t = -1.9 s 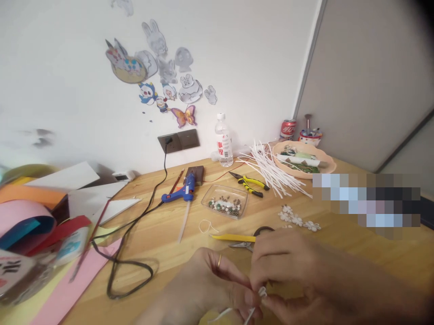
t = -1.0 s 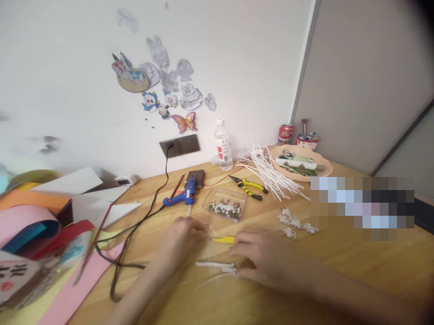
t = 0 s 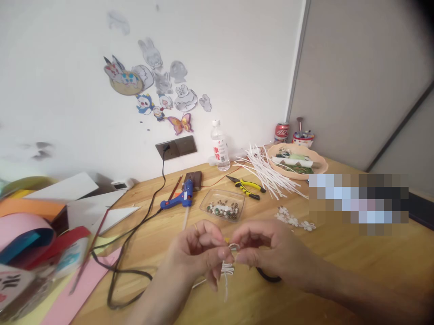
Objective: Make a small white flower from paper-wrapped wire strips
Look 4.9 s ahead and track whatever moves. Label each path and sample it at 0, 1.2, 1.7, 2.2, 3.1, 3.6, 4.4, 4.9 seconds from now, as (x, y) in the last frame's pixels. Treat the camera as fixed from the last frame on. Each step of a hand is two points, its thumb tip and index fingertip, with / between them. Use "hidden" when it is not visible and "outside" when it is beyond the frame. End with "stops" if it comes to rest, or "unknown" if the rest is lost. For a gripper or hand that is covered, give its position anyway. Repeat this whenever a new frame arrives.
thin binding wire: (233, 246) (236, 258) (237, 256) (238, 253) (238, 250) (238, 220) (231, 235) (245, 209)
short curled thin wire: hidden hidden hidden hidden hidden (208, 243) (203, 255) (203, 231)
left hand: (234, 245)/(223, 243) (239, 252)/(241, 274) (243, 252)/(241, 268) (241, 251)/(237, 273) (244, 249)/(240, 270) (218, 235)/(217, 245) (217, 237)/(213, 251) (201, 225)/(205, 227)
right hand: (233, 257)/(229, 247) (245, 257)/(243, 263) (244, 256)/(242, 263) (244, 259)/(244, 267) (245, 254)/(244, 262) (268, 188)/(271, 194) (243, 226)/(251, 237) (254, 201)/(254, 210)

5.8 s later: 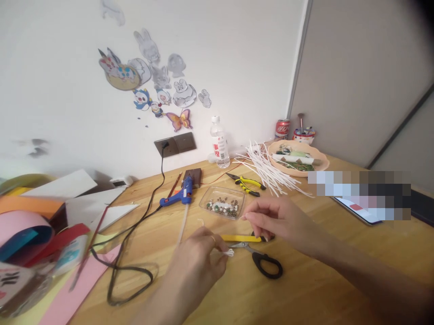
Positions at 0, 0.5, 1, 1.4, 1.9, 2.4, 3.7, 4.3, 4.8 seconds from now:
folded white paper-wrapped wire strip: (227, 253) (234, 260) (239, 261) (240, 268) (241, 272) (234, 272) (239, 268) stops
thin binding wire: (239, 219) (238, 232) (237, 247) (235, 260) (241, 268) (242, 264) (247, 256) (238, 261) (240, 265)
left hand: (222, 254)/(228, 254) (229, 260)/(239, 262) (241, 263)/(238, 263) (242, 269)/(239, 272) (245, 275)/(244, 281) (237, 278)/(241, 273) (243, 274)/(234, 272) (242, 273)/(236, 274) (246, 273)/(241, 273)
right hand: (247, 214)/(247, 225) (244, 265)/(235, 260) (250, 264)/(243, 264) (254, 269)/(247, 272) (251, 266)/(253, 277) (259, 266)/(254, 275) (252, 270)/(251, 268) (254, 266)/(243, 266) (255, 262)/(251, 275)

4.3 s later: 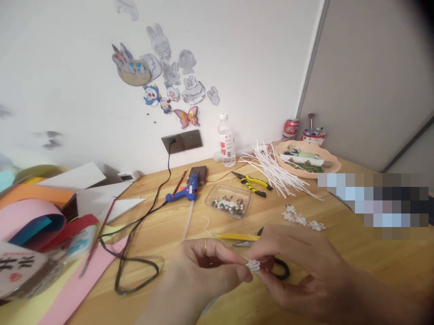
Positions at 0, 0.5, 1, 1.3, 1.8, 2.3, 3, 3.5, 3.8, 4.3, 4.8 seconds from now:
folded white paper-wrapped wire strip: (252, 265) (254, 268) (252, 274) (251, 267) (250, 262) (245, 257) (244, 250) (241, 244) (238, 239) (235, 236) (231, 231)
thin binding wire: (248, 259) (250, 263) hidden hidden hidden (243, 247) (255, 245) (249, 245) (245, 245) (240, 245) (240, 247)
left hand: (252, 271)/(246, 272) (256, 272)/(251, 272) (257, 277)/(259, 287) (258, 270)/(261, 280) (255, 265)/(259, 281) (251, 263)/(244, 253) (246, 254)/(249, 253) (243, 250)/(243, 254) (240, 244)/(241, 247) (239, 239)/(238, 243) (236, 237)/(234, 239)
right hand: (265, 265)/(255, 264) (265, 261)/(262, 274) (264, 267)/(260, 278) (264, 263)/(258, 272) (263, 259)/(258, 267) (263, 253)/(256, 258) (257, 252)/(247, 246) (257, 239)/(252, 247) (254, 236)/(251, 246) (252, 251)/(244, 262) (251, 252)/(250, 267)

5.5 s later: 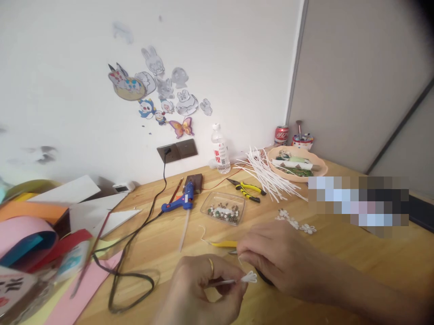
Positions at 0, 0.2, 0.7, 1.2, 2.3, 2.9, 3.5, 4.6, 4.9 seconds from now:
folded white paper-wrapped wire strip: (247, 278) (244, 273) (228, 245) (220, 243) (239, 259) (241, 279) (238, 269) (239, 263) (244, 272)
thin binding wire: (239, 262) (238, 262) (232, 262) (232, 259) hidden hidden hidden (231, 254) (235, 248)
left hand: (245, 278)/(251, 290) (240, 273)/(245, 285) (224, 256)/(227, 250) (221, 252)/(222, 245) (240, 256)/(236, 254) (243, 268)/(240, 276) (244, 267)/(248, 281) (244, 265)/(253, 288) (251, 276)/(256, 292)
right hand: (244, 252)/(255, 266) (251, 257)/(255, 272) (258, 275)/(239, 278) (254, 268)/(248, 282) (298, 192)/(290, 183) (256, 266)/(248, 276) (256, 272)/(239, 269) (231, 236)/(225, 243) (233, 224)/(227, 227)

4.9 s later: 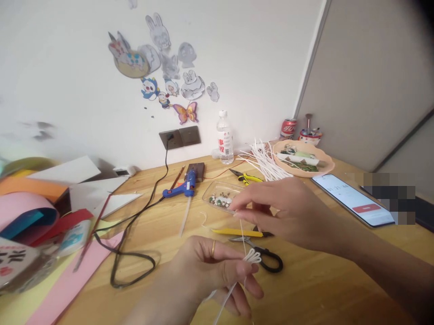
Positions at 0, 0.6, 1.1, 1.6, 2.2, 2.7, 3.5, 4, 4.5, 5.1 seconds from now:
folded white paper-wrapped wire strip: (251, 258) (231, 230) (239, 241) (245, 249) (229, 229) (247, 253) (244, 247) (232, 227) (225, 231) (234, 241)
thin binding wire: (243, 235) (243, 236) (240, 259) (238, 237) (229, 241) (238, 243) (241, 240) (232, 236) (231, 241) (241, 239)
left hand: (259, 262)/(263, 277) (238, 234)/(243, 253) (235, 246)/(242, 266) (239, 257)/(252, 279) (229, 242)/(240, 246) (241, 252)/(249, 283) (238, 250)/(251, 269) (224, 238)/(234, 222) (228, 235)/(229, 231) (231, 242)/(246, 226)
right hand: (241, 211)/(235, 214) (261, 231)/(249, 235) (267, 290)/(250, 281) (239, 223)/(242, 232) (248, 262)/(234, 265) (241, 225)/(246, 236) (246, 224)/(253, 242) (236, 235)/(245, 254) (241, 245)/(249, 265) (249, 235)/(257, 253)

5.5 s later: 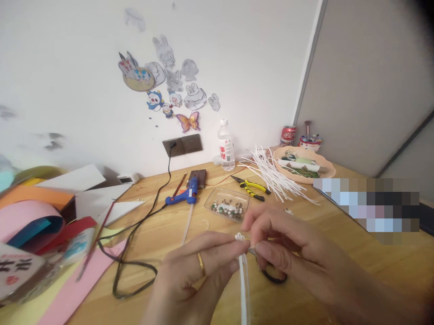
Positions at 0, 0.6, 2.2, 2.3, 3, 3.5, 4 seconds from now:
folded white paper-wrapped wire strip: (241, 253) (246, 256) (241, 271) (238, 270) (239, 272) (241, 281) (239, 272)
thin binding wire: (251, 249) hidden (244, 255) (240, 249) stops
left hand: (236, 265)/(259, 248) (233, 261)/(240, 268) (240, 257)/(242, 268) (237, 255)/(239, 265) (243, 256)/(227, 258) (250, 270)/(248, 268) (242, 255)/(240, 263)
right hand: (254, 240)/(259, 256) (247, 247)/(254, 258) (253, 247)/(257, 265) (255, 241)/(257, 256) (255, 243)/(254, 249) (242, 259)/(247, 265) (247, 251)/(251, 256)

